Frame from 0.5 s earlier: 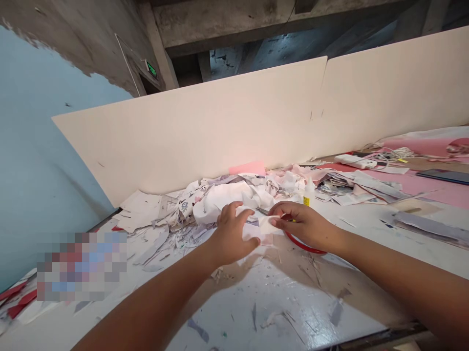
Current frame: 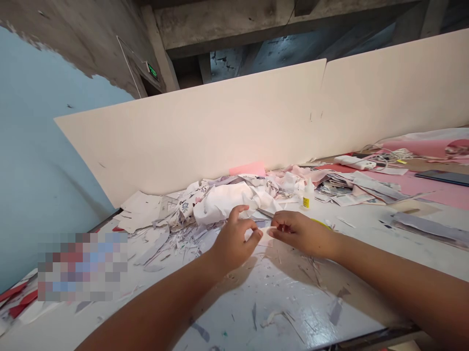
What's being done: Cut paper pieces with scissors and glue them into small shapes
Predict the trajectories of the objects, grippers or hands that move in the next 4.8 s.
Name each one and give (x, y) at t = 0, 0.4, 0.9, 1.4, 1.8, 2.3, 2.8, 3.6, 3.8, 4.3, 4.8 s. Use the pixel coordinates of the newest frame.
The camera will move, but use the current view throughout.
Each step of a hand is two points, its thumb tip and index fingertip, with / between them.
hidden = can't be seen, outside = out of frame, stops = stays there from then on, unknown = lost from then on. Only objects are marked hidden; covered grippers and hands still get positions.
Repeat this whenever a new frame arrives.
small white paper piece: (266, 233) (265, 236) (259, 234) (258, 240) (260, 240) (260, 241) (261, 240) (256, 226) stops
translucent glue bottle with yellow label: (309, 196) (309, 196) (309, 196) (299, 194) (290, 192) (279, 204) (282, 204) (266, 194) (261, 191) (260, 193) (265, 190)
left hand: (257, 230)/(255, 231) (244, 231)/(254, 222) (268, 240)/(267, 237) (266, 242)/(265, 239) (264, 243)/(265, 240) (264, 244)/(266, 239) (262, 244)/(264, 237) (257, 234)/(255, 223) (252, 232)/(253, 223) (241, 215)/(261, 218) (241, 215)/(261, 218)

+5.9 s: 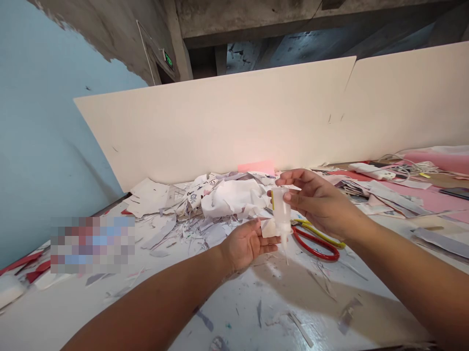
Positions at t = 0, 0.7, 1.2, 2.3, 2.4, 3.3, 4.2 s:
small white paper piece: (270, 228) (271, 237) (271, 236) hidden hidden hidden (275, 237)
translucent glue bottle with yellow label: (282, 213) (265, 214) (265, 215) (261, 214) (259, 214) (258, 213) (272, 210)
left hand: (261, 218)/(274, 221) (277, 233)/(276, 236) (276, 231)/(273, 236) (275, 229)/(271, 233) (275, 230)/(272, 233) (274, 228)/(271, 232) (272, 227)/(274, 231)
right hand: (285, 195)/(286, 181) (279, 205)/(281, 190) (283, 216)/(277, 181) (285, 216)/(275, 187) (284, 218)/(275, 184) (286, 213)/(278, 190) (276, 204)/(271, 190)

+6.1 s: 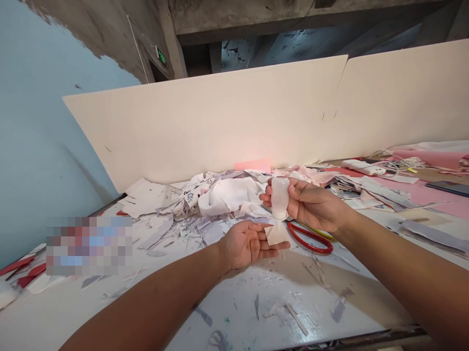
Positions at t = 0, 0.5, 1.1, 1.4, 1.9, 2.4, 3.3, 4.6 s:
translucent glue bottle with yellow label: (279, 199) (275, 200) (295, 202) (296, 208) (291, 207) (291, 198) (287, 201) (285, 203)
left hand: (263, 230)/(279, 227) (257, 215)/(280, 228) (255, 213)/(281, 227) (257, 214)/(285, 231) stops
right hand: (288, 188)/(277, 182) (280, 188)/(276, 186) (302, 170)/(301, 189) (296, 180)/(304, 198) (292, 182)/(297, 197) (293, 172)/(291, 178) (290, 177)/(288, 186) (285, 184)/(278, 185)

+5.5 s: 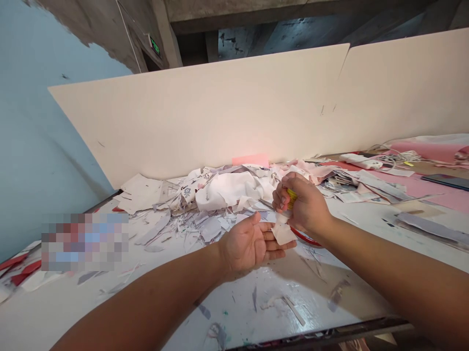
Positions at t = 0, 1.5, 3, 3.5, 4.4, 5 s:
translucent glue bottle with yellow label: (287, 202) (285, 195) (284, 191) (287, 202) (286, 194) (286, 202)
right hand: (282, 182)/(293, 191) (286, 173)/(289, 175) (288, 173)/(285, 173) (280, 175)/(288, 186) (279, 172)/(287, 177) (285, 167)/(286, 184)

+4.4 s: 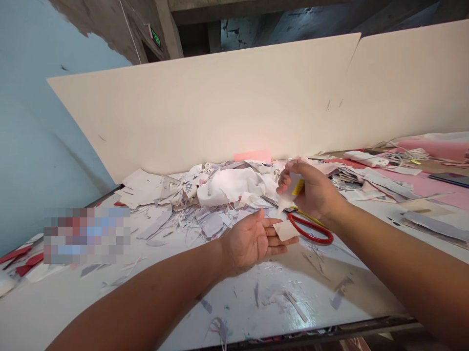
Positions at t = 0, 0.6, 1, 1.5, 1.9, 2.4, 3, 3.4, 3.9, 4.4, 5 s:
translucent glue bottle with yellow label: (292, 190) (291, 198) (289, 199) (293, 188) (289, 199) (293, 199) (289, 191) (294, 199) (298, 195) (294, 196) (289, 203)
right hand: (285, 167)/(292, 172) (291, 162)/(291, 180) (277, 172)/(297, 187) (292, 167)/(295, 167) (287, 171)/(285, 188) (288, 174)/(291, 191) (290, 163)/(289, 170) (293, 165)/(297, 184) (295, 165)/(302, 182) (285, 174)/(294, 173) (280, 170)/(296, 187)

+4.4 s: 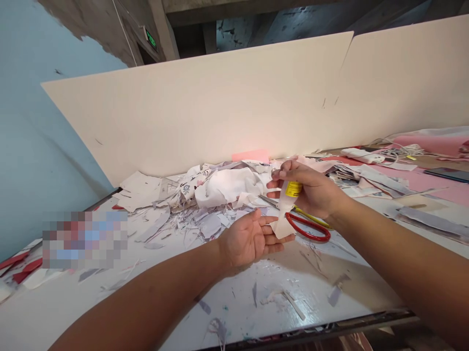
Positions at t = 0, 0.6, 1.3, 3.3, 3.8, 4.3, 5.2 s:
small white paper piece: (281, 228) (282, 228) (282, 228) (258, 215) (259, 216) (260, 215) (270, 215)
translucent glue bottle with yellow label: (289, 195) (284, 202) (287, 203) hidden hidden hidden (273, 187)
left hand: (259, 208)/(283, 219) (259, 208)/(281, 220) (259, 207)/(285, 219) (254, 210)/(254, 209) (255, 212)/(254, 210) (255, 208)/(257, 209) (247, 200)/(269, 208)
right hand: (280, 173)/(289, 173) (274, 170)/(291, 186) (272, 178)/(280, 179) unknown

